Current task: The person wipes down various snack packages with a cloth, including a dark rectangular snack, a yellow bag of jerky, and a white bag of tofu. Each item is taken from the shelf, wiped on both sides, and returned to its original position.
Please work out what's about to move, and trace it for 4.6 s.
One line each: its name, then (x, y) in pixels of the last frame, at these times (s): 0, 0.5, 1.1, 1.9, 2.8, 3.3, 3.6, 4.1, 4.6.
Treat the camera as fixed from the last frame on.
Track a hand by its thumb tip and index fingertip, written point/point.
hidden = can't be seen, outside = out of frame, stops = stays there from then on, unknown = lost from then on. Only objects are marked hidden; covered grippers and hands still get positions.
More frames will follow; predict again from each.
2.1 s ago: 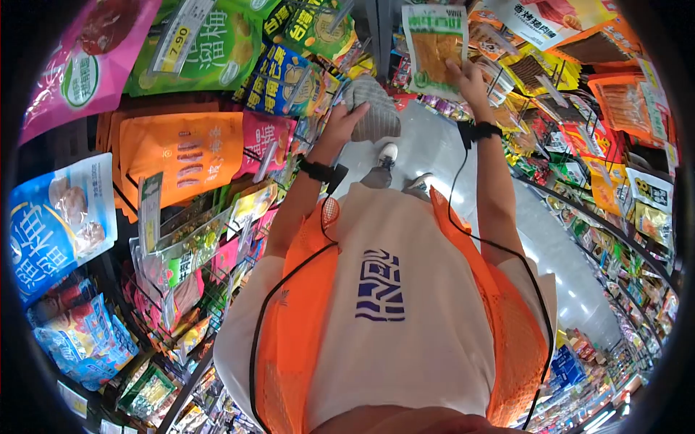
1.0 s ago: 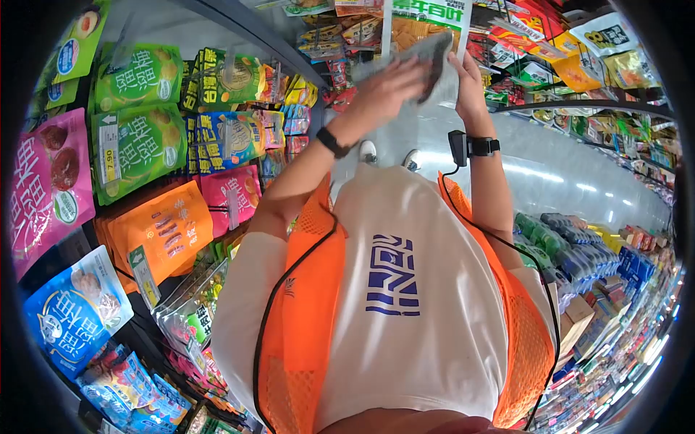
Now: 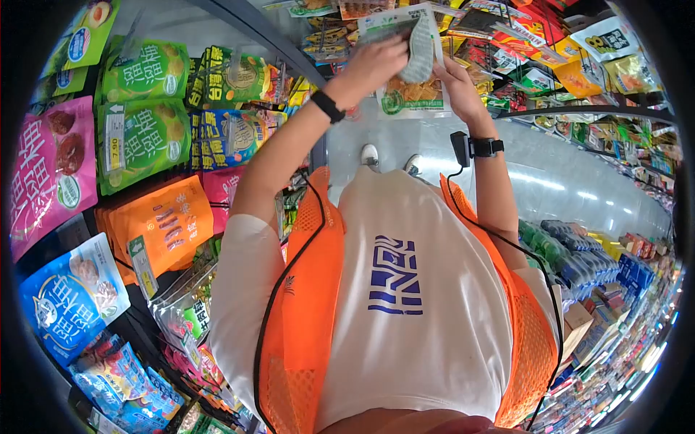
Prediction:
gray striped cloth: (417, 52) (382, 40) (360, 76) (413, 61) (437, 68) (410, 57) (414, 69) (374, 76) (365, 82)
white and green tofu packet: (404, 65) (413, 77) (428, 47) (426, 40) (412, 56) (441, 59) (432, 45) (410, 53) (354, 55)
left hand: (397, 61)/(406, 52) (369, 53)/(377, 45) (360, 96)/(367, 90) (421, 92)/(427, 65) (425, 81)/(443, 56) (398, 83)/(409, 56) (415, 103)/(430, 81) (380, 87)/(385, 72) (371, 86)/(367, 74)
right hand: (435, 67)/(425, 57) (439, 72)/(430, 60) (460, 53)/(453, 43) (439, 47)/(413, 46) (412, 93)/(411, 74) (441, 65)/(439, 56) (439, 54)/(429, 50) (417, 59)/(408, 58) (376, 103)/(363, 53)

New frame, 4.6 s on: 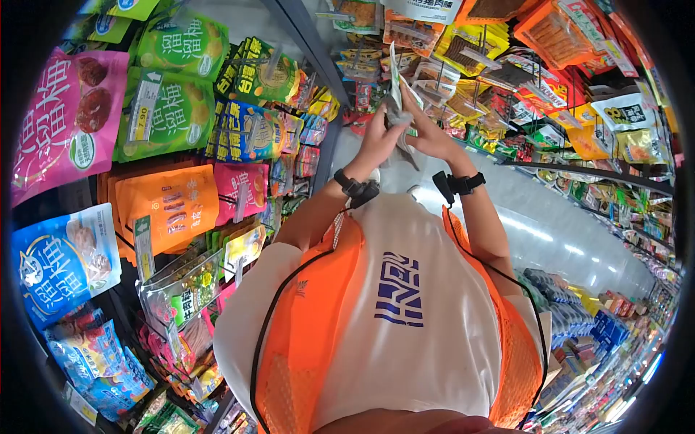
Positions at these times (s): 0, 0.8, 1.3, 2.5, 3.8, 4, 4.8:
gray striped cloth: (397, 114) (322, 144) (329, 155) (332, 153) (329, 188) (332, 190) (357, 116)
white and green tofu packet: (395, 87) (361, 78) (348, 44) (363, 18) (358, 22) stops
yellow and blue snack bag: hidden hidden hidden (351, 61) (358, 84) (354, 86) (395, 100)
left hand: (403, 119)/(401, 107) (309, 129)/(308, 143) (315, 142)/(316, 143) (319, 142)/(321, 143) (324, 183)/(327, 184) (327, 184)/(330, 184) (370, 138)/(372, 119)
right hand: (403, 137)/(403, 87) (372, 65)/(373, 67) (362, 32)/(363, 34) (367, 45)/(374, 37) (368, 78)/(370, 82) (363, 86)/(366, 89) (408, 105)/(405, 109)

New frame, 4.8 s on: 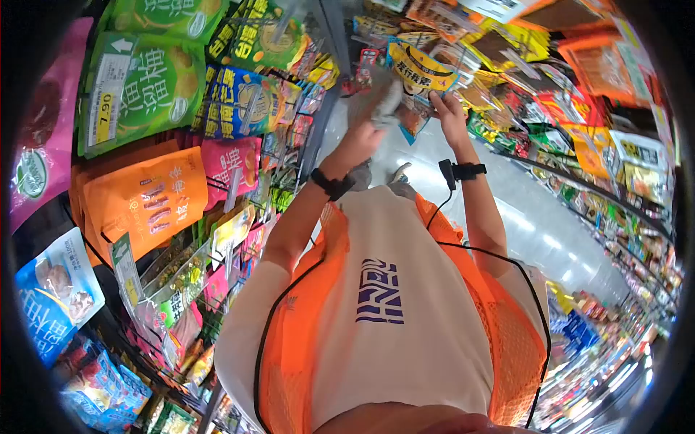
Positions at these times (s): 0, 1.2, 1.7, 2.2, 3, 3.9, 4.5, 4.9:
gray striped cloth: (377, 100) (512, 139) (463, 92) (456, 94) (525, 154) (539, 110) (477, 92) (486, 126)
yellow and blue snack bag: (420, 87) (537, 114) (544, 146) (554, 148) (573, 145) (559, 161) (534, 150) (518, 150)
left hand: (388, 127)/(393, 105) (528, 166)/(548, 138) (469, 80)/(471, 56) (444, 76)/(440, 77) (503, 195)/(528, 176) (545, 152)/(556, 134) (472, 98)/(479, 97) (501, 136)/(499, 134)
right hand: (432, 95)/(427, 97) (541, 132)/(535, 109) (577, 151)/(572, 125) (578, 152)/(574, 128) (577, 154)/(572, 133) (577, 160)/(571, 134) (571, 152)/(563, 134) (553, 133)/(547, 127)

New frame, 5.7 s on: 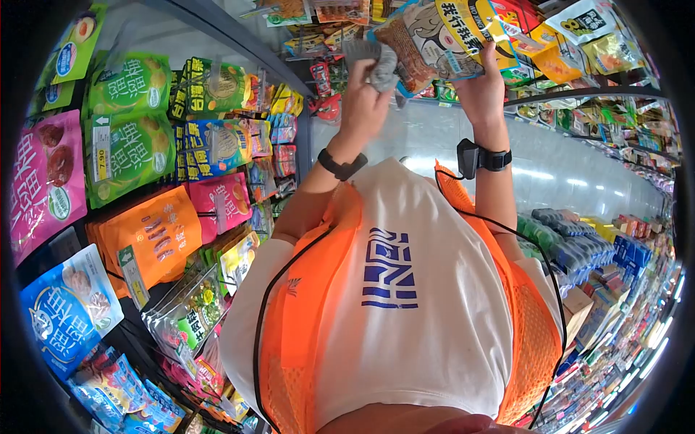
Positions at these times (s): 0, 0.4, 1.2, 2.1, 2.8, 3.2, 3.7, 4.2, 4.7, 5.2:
gray striped cloth: (375, 63) (395, 39) (383, 67) (371, 93) (382, 99) (365, 35) (347, 69) (345, 92) (289, 127) (278, 144)
yellow and blue snack bag: (437, 41) (458, 38) (443, 55) (440, 56) (436, 62) (423, 71) (424, 72) (342, 64) (306, 109) (309, 113)
left hand: (396, 86)/(390, 75) (440, 85)/(444, 52) (394, 74)/(397, 65) (371, 95)/(370, 73) (383, 84)/(386, 82) (376, 48)/(378, 27) (347, 50)/(342, 60) (355, 91)/(345, 71) (296, 122)/(290, 105) (272, 150)/(266, 143)
right hand: (494, 45)/(466, 29) (469, 44)/(439, 34) (493, 48)/(464, 33) (497, 47)/(468, 33) (484, 32)/(463, 23) (434, 50)/(425, 53) (449, 49)/(434, 53) (348, 93)/(333, 48) (314, 93)/(317, 51) (315, 105)/(325, 105)

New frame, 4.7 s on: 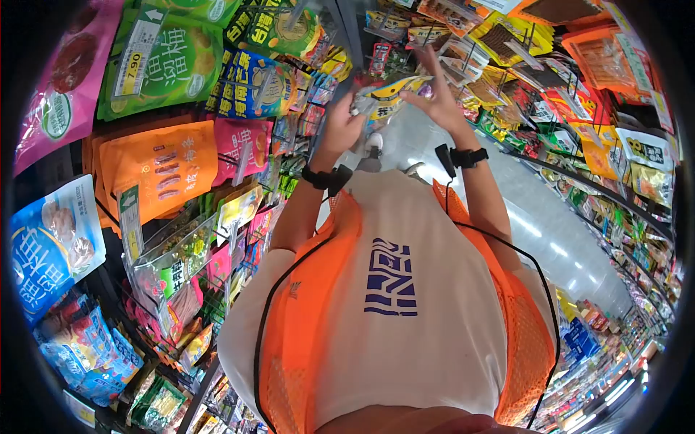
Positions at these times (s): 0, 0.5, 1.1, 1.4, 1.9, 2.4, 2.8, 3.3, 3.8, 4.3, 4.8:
gray striped cloth: (358, 109) (328, 113) (345, 159) (338, 161) (350, 165) (347, 167) (350, 165) (351, 167) (350, 171) (353, 170) (361, 164)
yellow and blue snack bag: (386, 100) (380, 82) (398, 37) (391, 32) (387, 35) (389, 31) hidden hidden hidden hidden hidden
yellow and red snack bag: hidden hidden (425, 35) (425, 35) (425, 35) (425, 35) (425, 35) (425, 35) (425, 38) (417, 44) (415, 65)
left hand: (369, 107)/(370, 87) (320, 117)/(316, 107) (330, 170)/(330, 158) (325, 174)/(325, 163) (335, 177)/(337, 164) (333, 180)/(335, 166) (336, 177)/(338, 164) (337, 178)/(338, 166) (338, 178)/(339, 167) (340, 179)/(342, 171) (351, 172)/(352, 163)
right hand: (403, 90)/(425, 49) (379, 89)/(387, 93) (391, 47)/(393, 50) (389, 44)/(391, 45) (387, 46)/(389, 48) (386, 38)/(391, 45) (392, 28)/(393, 35) (418, 49)/(429, 50) (423, 42)/(442, 39) (418, 54)/(422, 51) (418, 75)/(419, 72)

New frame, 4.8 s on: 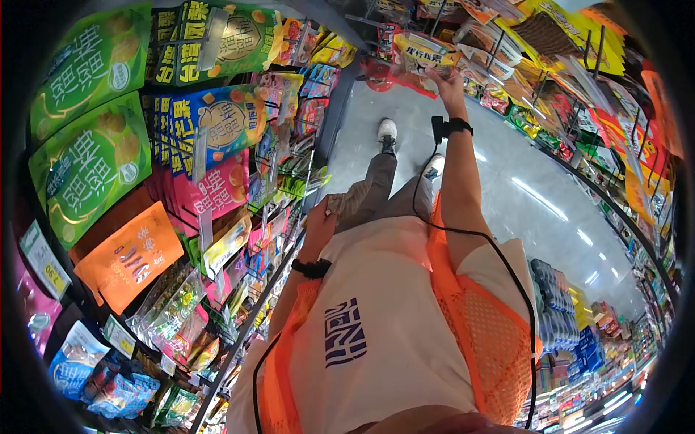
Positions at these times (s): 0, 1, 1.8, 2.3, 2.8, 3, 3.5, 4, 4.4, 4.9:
gray striped cloth: (347, 200) (508, 154) (478, 221) (445, 205) (469, 307) (504, 205) (541, 279) (545, 286) (572, 266) (468, 216)
yellow and red snack bag: (418, 63) (537, 237) (598, 340) (545, 316) (478, 365) (496, 286) (515, 303) (487, 331) (479, 334) (533, 354)
left hand: (335, 211)/(337, 199) (524, 208)/(585, 210) (454, 279)/(517, 307) (456, 149)/(507, 151) (526, 319)/(578, 304) (508, 216)/(520, 216) (503, 311)/(539, 300) (496, 297)/(537, 301) (535, 272)/(572, 267) (432, 266)/(467, 265)
right hand: (427, 71)/(429, 66) (556, 196)/(535, 174) (606, 269)/(603, 227) (617, 295)/(611, 261) (553, 253)/(578, 222) (589, 232)/(598, 192) (577, 221)/(573, 199) (560, 255)/(556, 216) (550, 265)/(554, 222) (602, 276)/(595, 267)

